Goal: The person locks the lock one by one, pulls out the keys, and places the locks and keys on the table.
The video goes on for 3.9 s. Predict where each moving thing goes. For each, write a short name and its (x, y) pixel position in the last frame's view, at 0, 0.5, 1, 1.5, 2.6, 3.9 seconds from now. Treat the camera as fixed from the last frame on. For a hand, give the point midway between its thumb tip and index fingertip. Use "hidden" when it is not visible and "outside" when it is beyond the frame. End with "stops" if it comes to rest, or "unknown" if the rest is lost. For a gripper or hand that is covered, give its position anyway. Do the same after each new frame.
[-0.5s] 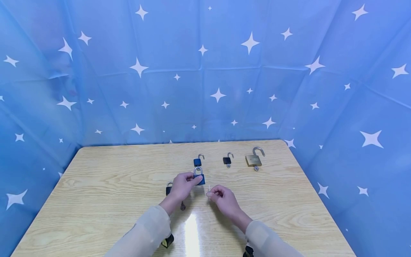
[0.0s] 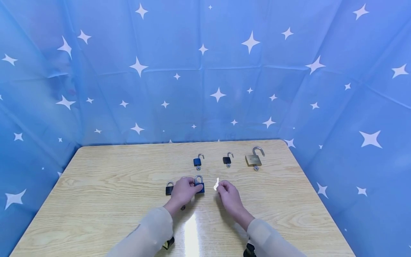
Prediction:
silver key: (216, 185) (216, 185) (214, 185) (215, 185) (213, 187) (205, 206)
left hand: (204, 189) (206, 191) (208, 191) (208, 190) (201, 181) (184, 178)
right hand: (223, 190) (222, 190) (221, 190) (221, 190) (220, 191) (214, 211)

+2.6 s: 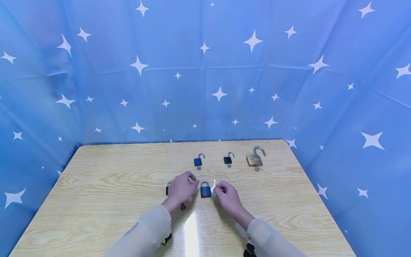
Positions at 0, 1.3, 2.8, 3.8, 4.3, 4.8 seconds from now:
silver key: (214, 187) (205, 207) stops
left hand: (202, 181) (184, 178) (186, 180) (196, 174) (201, 169) (203, 169)
right hand: (220, 191) (214, 211) (216, 205) (222, 197) (225, 195) (228, 194)

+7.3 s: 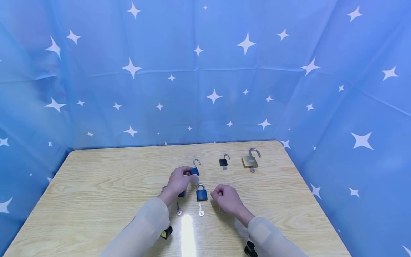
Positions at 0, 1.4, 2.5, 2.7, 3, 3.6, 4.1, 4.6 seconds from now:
small blue padlock: (195, 171) (200, 185) (203, 184) stops
small silver key: (197, 180) hidden (205, 192) stops
left hand: (200, 172) (207, 186) (210, 185) (211, 186) (211, 187) (211, 186) (213, 184) (210, 184)
right hand: (218, 196) (214, 174) (207, 175) stops

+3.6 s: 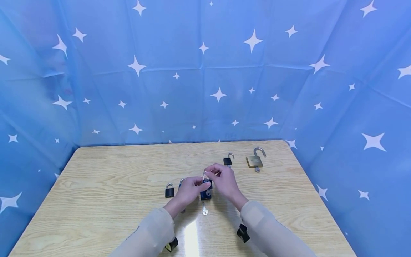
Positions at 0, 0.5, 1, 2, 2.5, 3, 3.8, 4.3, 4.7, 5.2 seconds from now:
small silver key: (209, 193) (210, 193) (208, 191) (205, 187) stops
left hand: (215, 185) (217, 183) (214, 184) (211, 178) stops
right hand: (211, 172) (213, 174) (211, 174) (213, 185) (211, 188) stops

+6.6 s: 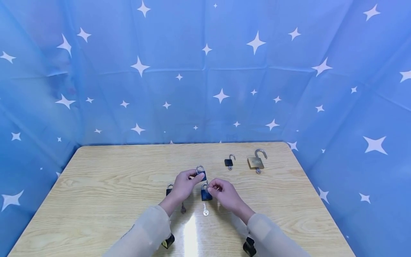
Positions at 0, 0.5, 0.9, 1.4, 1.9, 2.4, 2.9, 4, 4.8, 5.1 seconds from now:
small blue padlock: (202, 175) (200, 178) (201, 180) (205, 183) (211, 185) (216, 186) (221, 189) stops
small silver key: (207, 185) (213, 183) (216, 182) (217, 182) (221, 185) (226, 191) (229, 201) (227, 206) stops
left hand: (208, 176) (208, 178) (209, 181) (213, 183) (218, 185) (221, 185) (225, 189) stops
right hand: (214, 191) (220, 187) (222, 185) (224, 186) (228, 187) (233, 193) (235, 204) (234, 210) stops

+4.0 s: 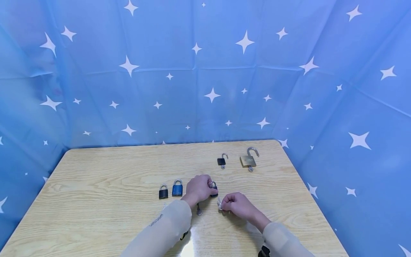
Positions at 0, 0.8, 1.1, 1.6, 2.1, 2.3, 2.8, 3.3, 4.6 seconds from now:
left hand: (219, 191) (219, 190) (220, 188) (221, 188) (221, 188) (220, 188) (219, 188) (219, 186) (204, 176)
right hand: (227, 208) (227, 207) (227, 207) (227, 207) (226, 208) (225, 208) (223, 210) (223, 210) (227, 164)

